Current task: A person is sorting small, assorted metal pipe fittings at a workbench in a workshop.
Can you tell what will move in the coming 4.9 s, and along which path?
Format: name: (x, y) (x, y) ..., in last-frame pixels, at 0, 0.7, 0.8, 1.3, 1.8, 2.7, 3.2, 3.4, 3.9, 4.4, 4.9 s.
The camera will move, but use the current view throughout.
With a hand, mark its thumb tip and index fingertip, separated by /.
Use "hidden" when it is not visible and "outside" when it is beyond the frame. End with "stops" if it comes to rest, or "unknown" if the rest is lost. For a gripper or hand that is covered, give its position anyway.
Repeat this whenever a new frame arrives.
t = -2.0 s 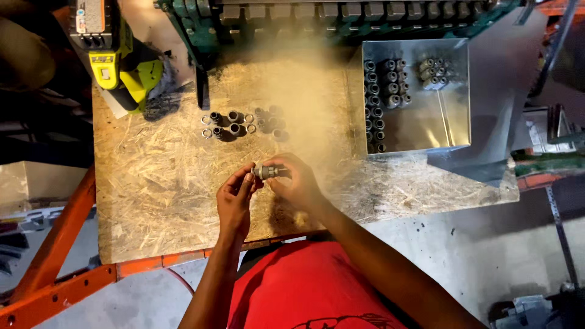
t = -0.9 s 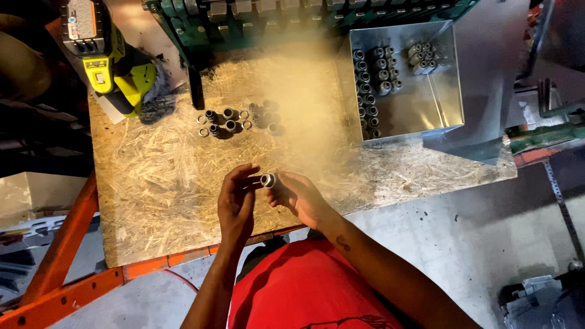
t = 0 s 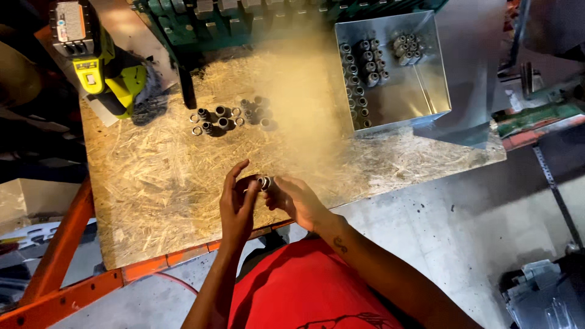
threaded metal fitting body: (267, 184) (263, 188) (262, 189) (258, 187) (244, 195) (238, 195) (252, 195) (251, 196) stops
thin metal lock ring: (263, 183) (260, 188) (259, 189) (256, 187) (240, 196) (231, 197) (248, 196) hidden hidden hidden hidden
metal sleeve cap nut: (266, 124) (266, 124) (266, 124) (266, 124) (261, 144) (252, 180) (260, 193) (259, 194) (255, 198) stops
left hand: (255, 185)/(246, 163) (253, 195)/(245, 177) (250, 194)/(244, 178) (258, 193)/(253, 179) (245, 200)/(240, 188) (231, 201)/(230, 191) (253, 200)/(250, 187) (258, 205)/(254, 190) (244, 196)/(245, 188) (246, 193)/(247, 188) (250, 197)/(249, 189)
right hand: (274, 178)/(268, 183) (270, 183)/(264, 190) (269, 183)/(263, 190) (266, 182)/(262, 190) (247, 179)/(252, 181) (251, 191)/(259, 172) (262, 199)/(261, 184) (265, 193)/(262, 194) (255, 198)/(255, 195) (256, 209)/(261, 189) (258, 191)/(257, 204)

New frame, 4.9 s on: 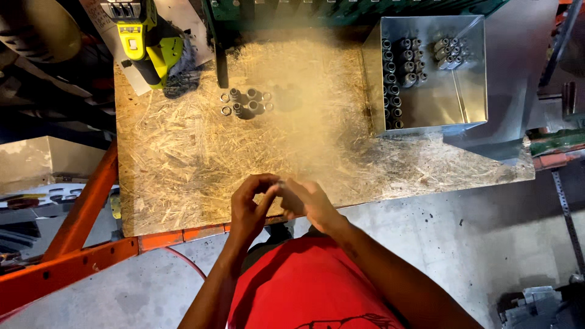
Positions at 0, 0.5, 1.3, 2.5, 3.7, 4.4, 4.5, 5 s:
threaded metal fitting body: (277, 188) (281, 195) (280, 194) (276, 195) (289, 194) (325, 173) (329, 170) (353, 155)
metal sleeve cap nut: (282, 189) (287, 199) (285, 197) (281, 197) (295, 196) (333, 173) (338, 170) (362, 155)
left hand: (277, 185)/(276, 177) (283, 189)/(285, 185) (274, 182)/(277, 182) (270, 189)/(272, 190) (282, 183)/(284, 185) (324, 161)/(324, 161) (335, 157)/(334, 158) (353, 139)/(351, 143)
right hand: (285, 180)/(281, 193) (287, 182)/(284, 206) (291, 181)/(287, 207) (283, 198)/(287, 191) (294, 192)/(293, 193) (333, 162)/(326, 181) (337, 159)/(335, 179) (358, 158)/(353, 161)

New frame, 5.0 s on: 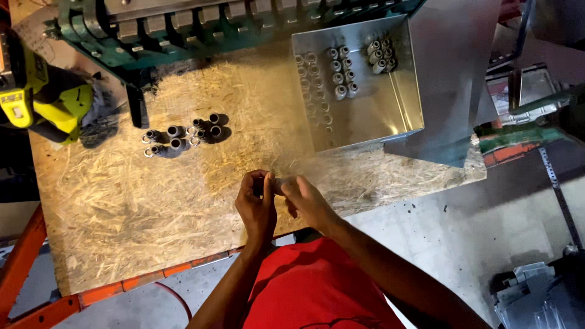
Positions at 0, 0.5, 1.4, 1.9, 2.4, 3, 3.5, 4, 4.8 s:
threaded metal fitting body: (278, 186) (304, 169) (345, 105) (346, 104) (341, 103) stops
metal sleeve cap nut: (283, 186) (307, 173) (345, 107) (346, 106) (341, 104) stops
threaded metal fitting body: (201, 135) (201, 135) (201, 135) (201, 135) (201, 135) (204, 140) (216, 153) (223, 177) (224, 192)
thin metal lock ring: (194, 141) (194, 141) (194, 141) (194, 141) (194, 141) (195, 145) (199, 163) (214, 178) (210, 193)
left hand: (268, 173)/(268, 176) (296, 159)/(289, 156) (247, 194)/(247, 187) (223, 195)/(227, 190) (205, 165)/(198, 159) (201, 153)/(201, 151) (204, 162)/(205, 165) (212, 179)/(217, 167) (213, 195)/(203, 183)
right hand: (284, 187)/(284, 188) (309, 159)/(299, 166) (340, 105)/(349, 104) (340, 106)/(351, 104) (277, 120)/(277, 117) (211, 146)/(200, 133) (213, 161)/(217, 146) (225, 184)/(224, 169) (232, 186)/(226, 190)

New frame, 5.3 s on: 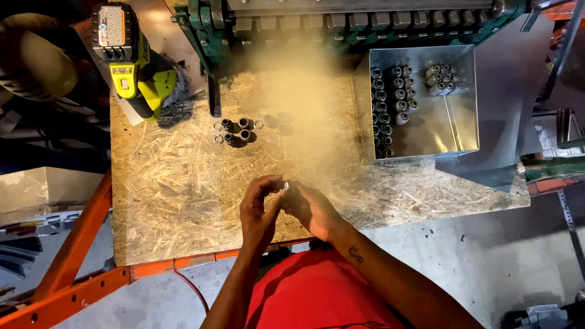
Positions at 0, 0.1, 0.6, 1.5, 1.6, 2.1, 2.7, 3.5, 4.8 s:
threaded metal fitting body: (288, 187) (283, 189) (278, 192) (274, 206) (273, 207) (270, 210) (269, 212) (257, 205) (267, 205)
thin metal lock ring: (285, 186) (280, 189) (275, 192) (269, 205) (270, 206) (267, 209) (266, 210) (252, 206) hidden
metal sleeve cap nut: (284, 128) (284, 128) (284, 128) (284, 128) (284, 128) hidden hidden hidden (274, 205)
left hand: (285, 191)/(278, 179) (280, 194)/(279, 180) (267, 200)/(256, 179) (268, 212)/(258, 196) (266, 213)/(258, 197) (264, 216)/(251, 196) (262, 215)/(253, 198) (260, 213)/(254, 197) (268, 207)/(270, 200)
right hand: (295, 181)/(283, 185) (292, 183)/(280, 185) (288, 189)/(276, 191) (283, 202)/(273, 203) (284, 202)/(273, 204) (279, 205)/(271, 206) (278, 204)/(271, 211) (277, 181)/(276, 187) (276, 212)/(274, 195)

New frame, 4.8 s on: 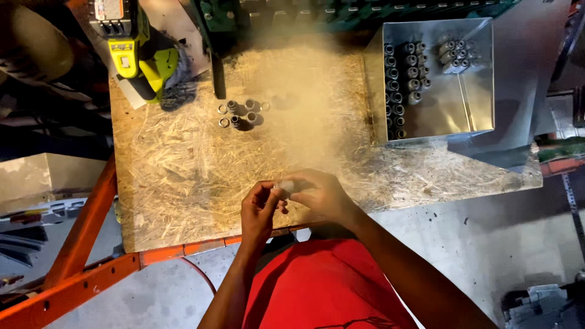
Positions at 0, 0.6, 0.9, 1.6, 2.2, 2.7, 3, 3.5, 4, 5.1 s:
threaded metal fitting body: (279, 187) (329, 184) hidden hidden hidden hidden (446, 108) (426, 96) stops
metal sleeve cap nut: (287, 186) (331, 185) hidden hidden hidden hidden (444, 110) (425, 99) stops
left hand: (279, 189)/(281, 183) (331, 190)/(328, 179) (351, 182)/(349, 167) (374, 177)/(367, 159) (392, 182)/(384, 173) (390, 182)/(384, 171) (383, 174)/(370, 155) (354, 184)/(349, 175) (321, 178)/(319, 175) (265, 122)/(267, 122)
right hand: (288, 194)/(286, 177) (332, 179)/(323, 182) (352, 172)/(342, 175) (376, 166)/(363, 167) (377, 165)/(366, 176) (383, 166)/(374, 173) (417, 112)/(423, 108) (408, 107)/(420, 95) (415, 104)/(433, 87) (277, 111)/(273, 108)

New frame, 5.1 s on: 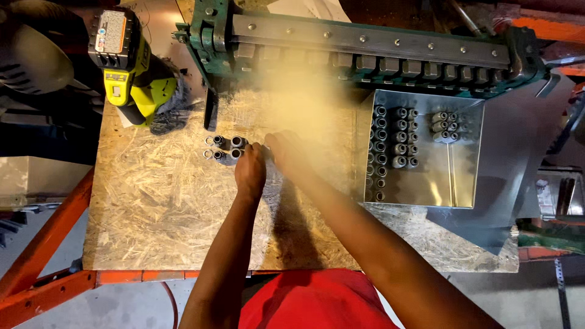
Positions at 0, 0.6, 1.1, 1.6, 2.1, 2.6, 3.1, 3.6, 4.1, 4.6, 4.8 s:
threaded metal fitting body: (268, 146) (298, 175) (306, 190) (305, 204) (304, 209) (290, 217) (289, 223) (290, 224) (289, 228) stops
thin metal lock ring: (253, 146) (279, 172) (297, 189) (297, 203) (304, 214) (289, 221) (289, 228) (288, 226) (287, 234) stops
left hand: (255, 154)/(257, 155) (285, 176)/(283, 178) (292, 188)/(293, 180) (291, 200)/(294, 195) (300, 216)/(296, 203) (291, 227)/(280, 213) (286, 232)/(274, 214) (276, 233)/(266, 214) (278, 236)/(267, 218) (271, 239)/(264, 223) (277, 241)/(266, 223)
right hand: (269, 146)/(265, 142) (297, 175)/(310, 161) (306, 196)/(307, 179) (300, 210)/(297, 196) (307, 207)/(300, 204) (301, 217)/(290, 218) (302, 218)/(286, 219) (301, 220)/(285, 223) (298, 225)/(284, 225) (295, 228)/(285, 232) (295, 228)/(284, 231)

